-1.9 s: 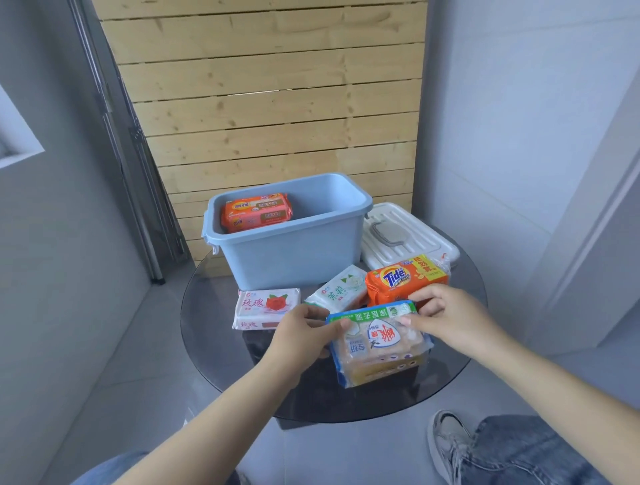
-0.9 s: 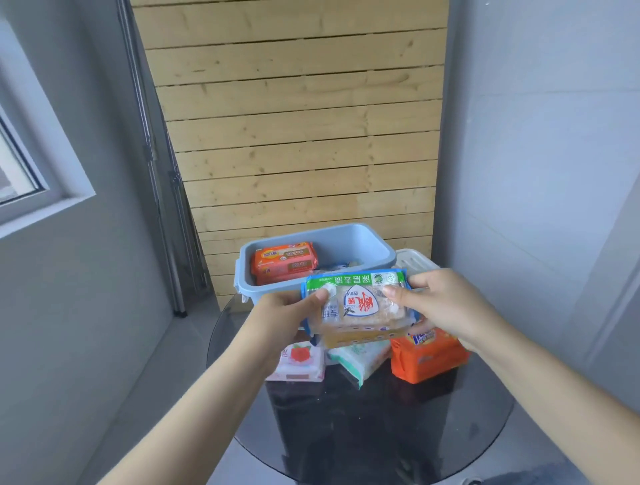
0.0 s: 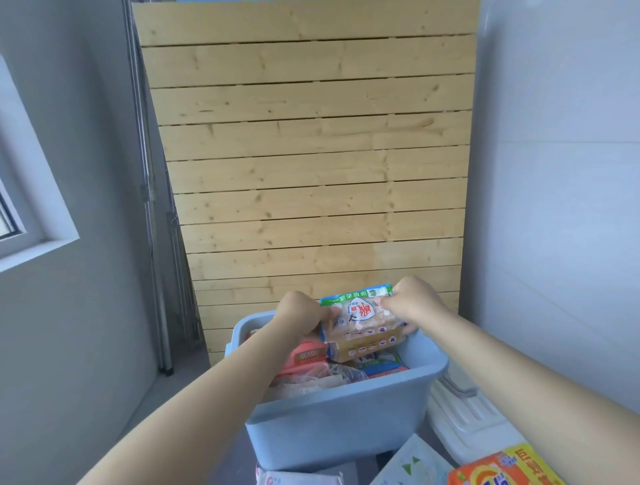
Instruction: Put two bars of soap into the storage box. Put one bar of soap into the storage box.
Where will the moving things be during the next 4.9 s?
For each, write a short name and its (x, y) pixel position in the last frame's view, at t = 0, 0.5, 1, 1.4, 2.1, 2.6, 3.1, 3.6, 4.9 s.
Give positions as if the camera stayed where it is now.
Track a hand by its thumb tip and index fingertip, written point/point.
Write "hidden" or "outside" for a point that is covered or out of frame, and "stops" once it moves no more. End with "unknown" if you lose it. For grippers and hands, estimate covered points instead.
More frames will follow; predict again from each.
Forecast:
clear soap pack with green and blue trim: (363, 322) (359, 337) (360, 337) (363, 327) stops
orange Tide soap pack: (505, 472) (505, 472) (505, 472) (505, 472) outside outside (420, 389) (373, 350) (375, 357)
left hand: (341, 309)/(326, 319) (342, 324)/(311, 316) (339, 319)/(340, 334) (372, 337)/(372, 334) (473, 483)/(456, 467) (467, 475)/(468, 465) (365, 344)/(359, 337) (339, 328)/(346, 329) (397, 406)/(394, 399)
right hand: (378, 299)/(395, 307) (382, 315)/(383, 318) (378, 326)/(364, 321) (402, 337)/(386, 322) (513, 454)/(523, 432) (534, 459)/(528, 451) (475, 349)/(467, 338) (412, 325)/(401, 307) (430, 389)/(420, 381)

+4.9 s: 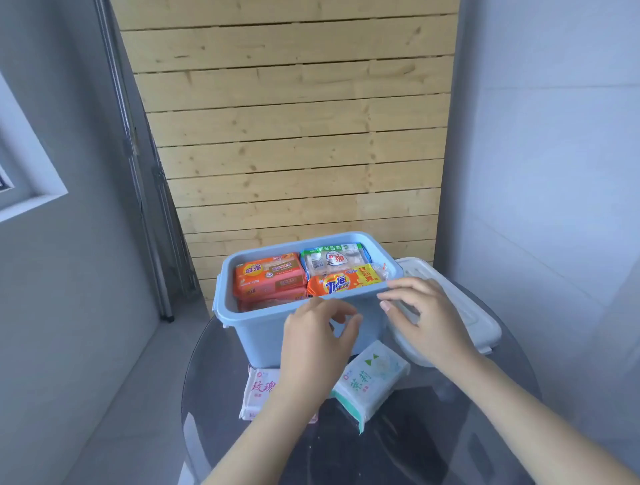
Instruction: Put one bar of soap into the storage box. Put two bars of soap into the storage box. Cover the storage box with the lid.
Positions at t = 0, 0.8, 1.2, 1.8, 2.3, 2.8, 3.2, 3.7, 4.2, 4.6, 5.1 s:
white and green jasmine soap bar: (369, 381) (379, 393) (347, 374) (279, 386) (285, 391) (313, 334) (286, 267) (284, 288) (283, 294) (289, 295) (267, 294)
white and pink rose soap bar: (266, 393) (266, 393) (266, 393) (266, 393) (283, 428) (311, 380) (285, 302) hidden hidden hidden hidden
left hand: (356, 311)/(355, 307) (372, 396)/(355, 366) (336, 377)/(321, 337) (257, 378)/(246, 360) (265, 386)/(270, 398) (286, 330)/(294, 346) (266, 254)/(262, 286) (269, 280)/(239, 291) (266, 283)/(247, 274) (275, 283)/(274, 276) (304, 282)/(313, 272)
right hand: (384, 298)/(378, 296) (386, 372)/(390, 375) (368, 357)/(369, 359) (301, 377)/(300, 388) (312, 388)/(307, 394) (343, 325)/(348, 347) (305, 255)/(324, 281) (294, 278)/(303, 285) (290, 283)/(313, 286) (289, 282)/(285, 271) (344, 282)/(339, 274)

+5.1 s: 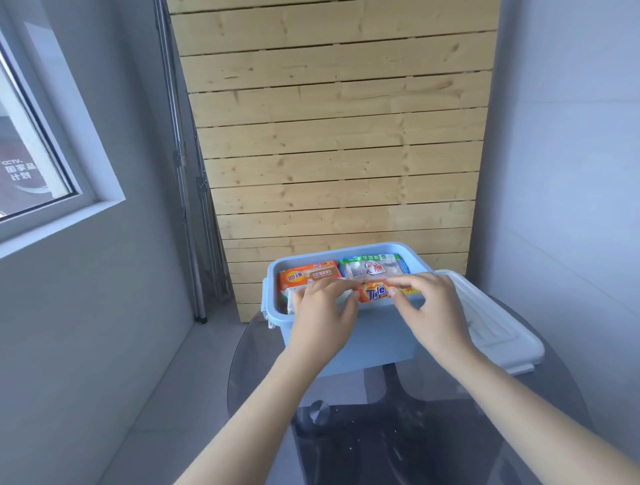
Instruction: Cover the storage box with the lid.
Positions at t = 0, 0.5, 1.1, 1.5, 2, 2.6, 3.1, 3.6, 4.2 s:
white storage box lid with handle: (486, 322) (486, 322) (478, 329) (504, 341) (501, 273) (363, 251) (352, 265) (354, 279) (354, 281)
left hand: (352, 286)/(358, 277) (454, 356)/(456, 346) (460, 362)/(443, 344) (473, 364)/(450, 345) (470, 292)/(476, 277) (336, 269)/(319, 260) (271, 274)/(265, 288) (278, 285)/(269, 292) (287, 291)/(287, 282)
right hand: (388, 287)/(383, 280) (504, 349)/(505, 338) (510, 352)/(545, 343) (555, 374)/(557, 378) (581, 328)/(578, 306) (429, 270)/(435, 247) (408, 246)/(408, 245) (409, 254)/(409, 242) (403, 256)/(425, 270)

